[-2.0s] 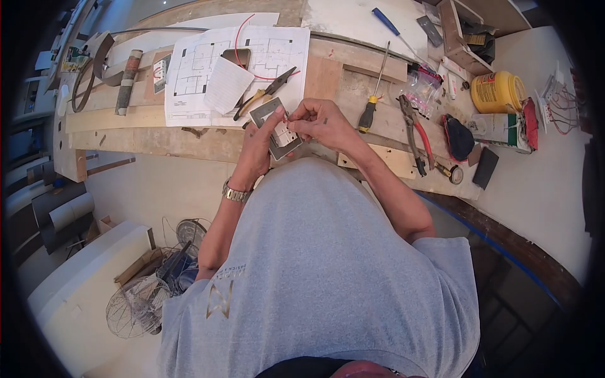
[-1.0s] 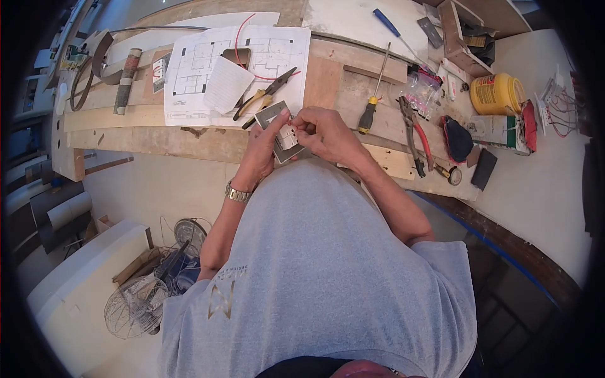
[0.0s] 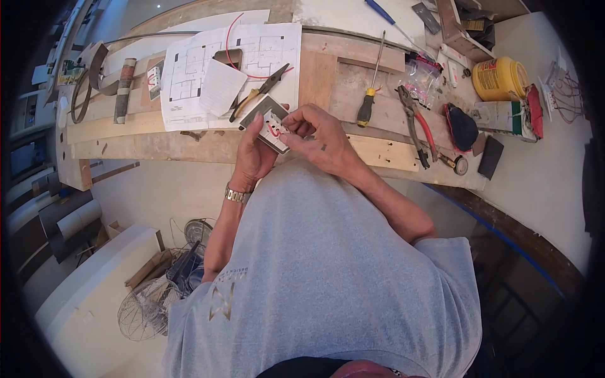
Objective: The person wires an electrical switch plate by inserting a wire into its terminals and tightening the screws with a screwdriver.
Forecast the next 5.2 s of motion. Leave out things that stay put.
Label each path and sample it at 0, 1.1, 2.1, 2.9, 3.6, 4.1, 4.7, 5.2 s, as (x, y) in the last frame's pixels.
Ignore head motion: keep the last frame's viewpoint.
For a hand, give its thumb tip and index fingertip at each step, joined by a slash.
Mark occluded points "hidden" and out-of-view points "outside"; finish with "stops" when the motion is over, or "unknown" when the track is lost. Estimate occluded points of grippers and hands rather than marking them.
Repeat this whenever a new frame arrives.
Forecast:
grey and white electrical switch plate: (270, 126) (277, 128) (278, 132) (282, 134) (280, 133) (279, 131) (274, 130) (268, 121)
short red wire: (276, 131) (284, 125) (284, 124) (287, 125) (284, 122) (282, 121) (273, 124) (267, 117)
left hand: (255, 114)/(280, 105) (286, 130)/(290, 113) (287, 127)/(291, 124) (280, 116)/(285, 118) (276, 120)/(278, 110) (279, 120)/(270, 102) (275, 122)/(272, 103) (263, 110)/(269, 91)
right hand: (284, 139)/(290, 126) (291, 138)/(293, 127) (293, 139)/(288, 122) (289, 134)/(291, 121) (287, 133)/(291, 124) (287, 132)/(292, 125) (370, 86)/(370, 78) (380, 88)/(378, 85)

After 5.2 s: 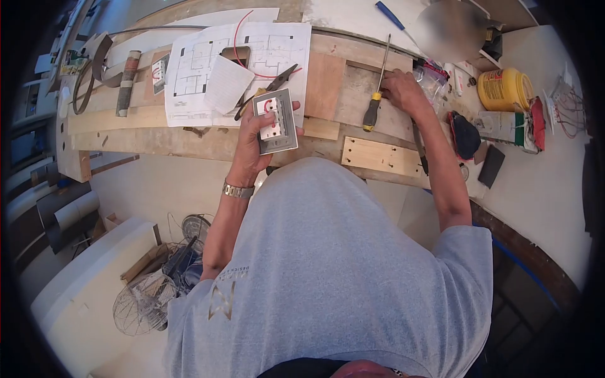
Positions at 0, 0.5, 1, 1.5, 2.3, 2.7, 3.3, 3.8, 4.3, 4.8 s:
short red wire: (274, 118) (278, 115) (278, 115) (283, 113) (280, 115) (281, 110) (276, 111) (285, 109) (284, 114) (290, 119)
left hand: (271, 111)/(277, 91) (278, 111)/(281, 90) (272, 106)/(275, 85) (259, 99)/(275, 81) (263, 104)/(275, 86) (262, 99)/(272, 79) (253, 97)/(272, 79) (265, 95)/(278, 75) (266, 102)/(281, 81) (278, 109)/(287, 81)
right hand: (386, 93)/(385, 90) (381, 90)/(380, 90) (381, 92)/(380, 90) (382, 89)/(382, 87) (388, 85)/(385, 80) (341, 197)/(321, 182) (237, 377)/(221, 373) (243, 302)/(210, 290) (330, 177)/(329, 164) (331, 175)/(331, 162)

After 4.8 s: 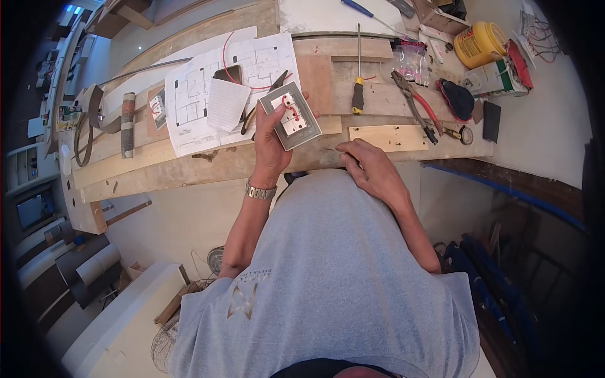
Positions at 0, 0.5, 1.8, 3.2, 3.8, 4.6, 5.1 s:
grey and white electrical switch plate: (290, 116) (292, 117) (289, 127) (274, 134) (274, 135) (272, 140) (270, 142)
yellow and black screwdriver: (359, 76) (359, 76) (368, 72) (360, 133) (357, 131) (367, 118) (361, 120)
short red wire: (295, 113) (293, 113) (283, 125) (269, 133) (270, 134) (268, 141) (266, 142)
left hand: (282, 105)/(283, 81) (294, 111)/(289, 87) (286, 125)/(288, 103) (272, 133)/(269, 107) (276, 136)/(269, 106) (265, 137)/(265, 110) (269, 144)/(265, 115)
right hand: (345, 159)/(342, 148) (351, 153)/(349, 143) (377, 90)/(374, 80) (389, 145)/(387, 132) (389, 139)/(386, 126) (415, 123)/(414, 106) (414, 132)/(411, 114)

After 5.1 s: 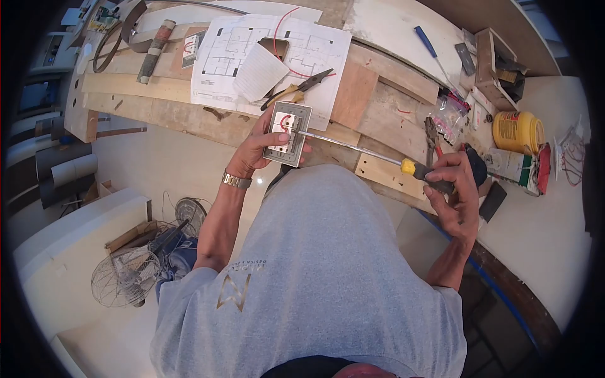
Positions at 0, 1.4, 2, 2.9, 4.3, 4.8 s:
grey and white electrical switch plate: (286, 133) hidden (281, 134) (280, 130) (312, 117) (298, 123)
yellow and black screwdriver: (383, 158) (371, 159) (371, 160) (374, 171) (395, 191) (394, 186)
short red wire: (284, 131) hidden (279, 131) (276, 125) (308, 111) (306, 121)
right hand: (424, 191)/(430, 175) (426, 176)/(420, 164) (418, 179)/(419, 165) (400, 208)/(405, 189) (402, 221)/(412, 200) (410, 213)/(408, 199)

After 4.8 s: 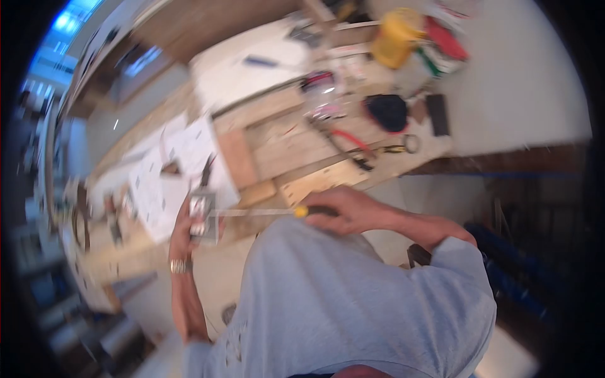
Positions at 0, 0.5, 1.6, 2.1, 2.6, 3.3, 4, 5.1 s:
grey and white electrical switch plate: (203, 217) (209, 221) (215, 220) (216, 221) (215, 218) (214, 221) (216, 218) (219, 212)
yellow and black screwdriver: (279, 212) (282, 207) (277, 198) (276, 196) (280, 192) (281, 193) (288, 188) (294, 185)
left hand: (202, 216)/(201, 189) (189, 214)/(205, 192) (195, 210)/(216, 200) (196, 211)/(218, 202) (198, 206)/(214, 196) (204, 209)/(214, 194) (206, 207)/(214, 192) (208, 200)/(217, 191)
right hand: (311, 220)/(305, 209) (316, 210)/(307, 195) (311, 202)/(302, 187) (315, 202)/(297, 184) (316, 198)/(300, 180) (318, 195)/(301, 182) (330, 182)/(325, 165) (336, 180)/(326, 166)

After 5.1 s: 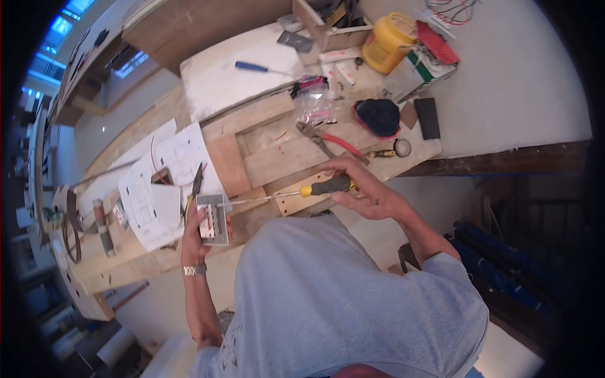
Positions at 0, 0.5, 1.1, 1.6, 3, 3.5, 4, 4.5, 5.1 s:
yellow and black screwdriver: (291, 193) (286, 194) (284, 211) (282, 210) (293, 208) (293, 207) (293, 202) (290, 216) (295, 210)
left hand: (202, 208)/(210, 199) (202, 209)/(211, 197) (200, 211)/(204, 200) (199, 203)/(206, 193) (210, 200)/(221, 194) (212, 200)/(219, 196) (202, 194)/(215, 191) (208, 203)/(215, 197) (213, 201)/(220, 196)
right hand: (333, 187)/(322, 173) (332, 194)/(326, 179) (312, 218)/(303, 207) (311, 218)/(308, 219) (322, 220)/(322, 208) (319, 220)/(322, 206) (324, 212)/(321, 199) (315, 229)/(315, 218) (320, 223)/(327, 213)

